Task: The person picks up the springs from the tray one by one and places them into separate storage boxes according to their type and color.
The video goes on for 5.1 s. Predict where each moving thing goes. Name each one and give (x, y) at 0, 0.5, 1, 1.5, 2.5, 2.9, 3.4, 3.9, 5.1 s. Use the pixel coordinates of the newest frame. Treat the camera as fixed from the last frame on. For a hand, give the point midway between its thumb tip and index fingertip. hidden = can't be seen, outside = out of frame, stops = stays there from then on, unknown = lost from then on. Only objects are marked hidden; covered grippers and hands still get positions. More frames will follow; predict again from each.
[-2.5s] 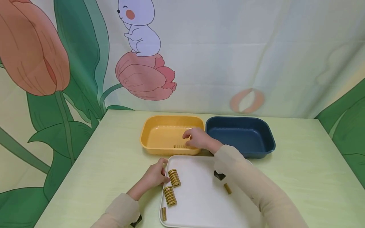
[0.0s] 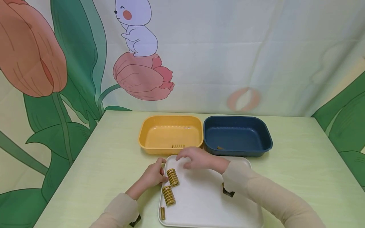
large gold coil spring: (173, 177) (173, 177) (173, 177) (174, 178) (174, 179) (175, 179) (179, 178) (181, 175) (183, 162)
right hand: (177, 158) (173, 162) (170, 167) (172, 168) (173, 170) (174, 171) (177, 169) (179, 166) (181, 155)

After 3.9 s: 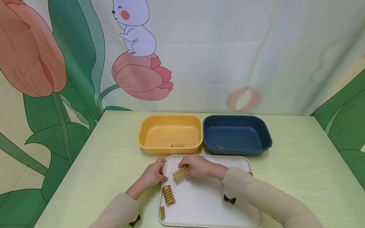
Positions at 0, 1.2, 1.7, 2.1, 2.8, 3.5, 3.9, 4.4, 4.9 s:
large gold coil spring: (180, 174) (182, 161) (182, 156) (183, 150) (182, 146) (181, 141) (182, 139) stops
right hand: (178, 166) (180, 155) (180, 150) (180, 146) (180, 142) (179, 137) stops

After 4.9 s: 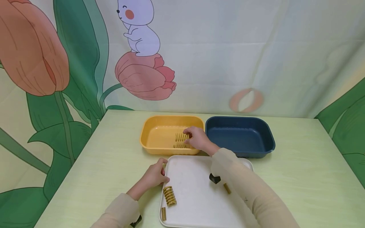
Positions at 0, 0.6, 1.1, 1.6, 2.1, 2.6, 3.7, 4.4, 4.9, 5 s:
large gold coil spring: (182, 137) (182, 135) (180, 135) (180, 136) (180, 137) (180, 138) (179, 140) (178, 141) stops

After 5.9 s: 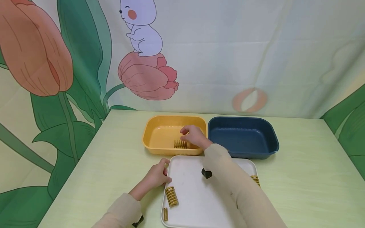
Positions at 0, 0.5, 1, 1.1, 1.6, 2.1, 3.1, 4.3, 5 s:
right hand: (176, 133) (178, 134) (179, 135) (180, 135) (181, 136) (183, 139) (191, 147) (202, 155) (208, 161)

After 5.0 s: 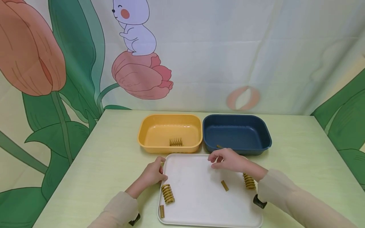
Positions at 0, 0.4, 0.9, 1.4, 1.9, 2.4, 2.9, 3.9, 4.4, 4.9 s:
small gold coil spring: (225, 186) (225, 186) (225, 186) (225, 186) (225, 186) (225, 185) (224, 185) (222, 185) (222, 181) (223, 176)
right hand: (203, 159) (206, 161) (209, 166) (212, 170) (215, 174) (216, 177) (216, 178) (215, 177) (215, 174) (215, 170)

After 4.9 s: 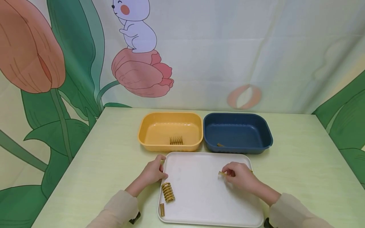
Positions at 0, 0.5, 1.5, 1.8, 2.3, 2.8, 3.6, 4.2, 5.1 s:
small gold coil spring: (223, 175) (224, 170) (228, 161) (228, 158) (230, 152) (231, 150) (231, 145) (230, 140) (229, 137)
right hand: (216, 168) (217, 164) (220, 157) (221, 154) (222, 150) (223, 148) (223, 143) (222, 139) (220, 136)

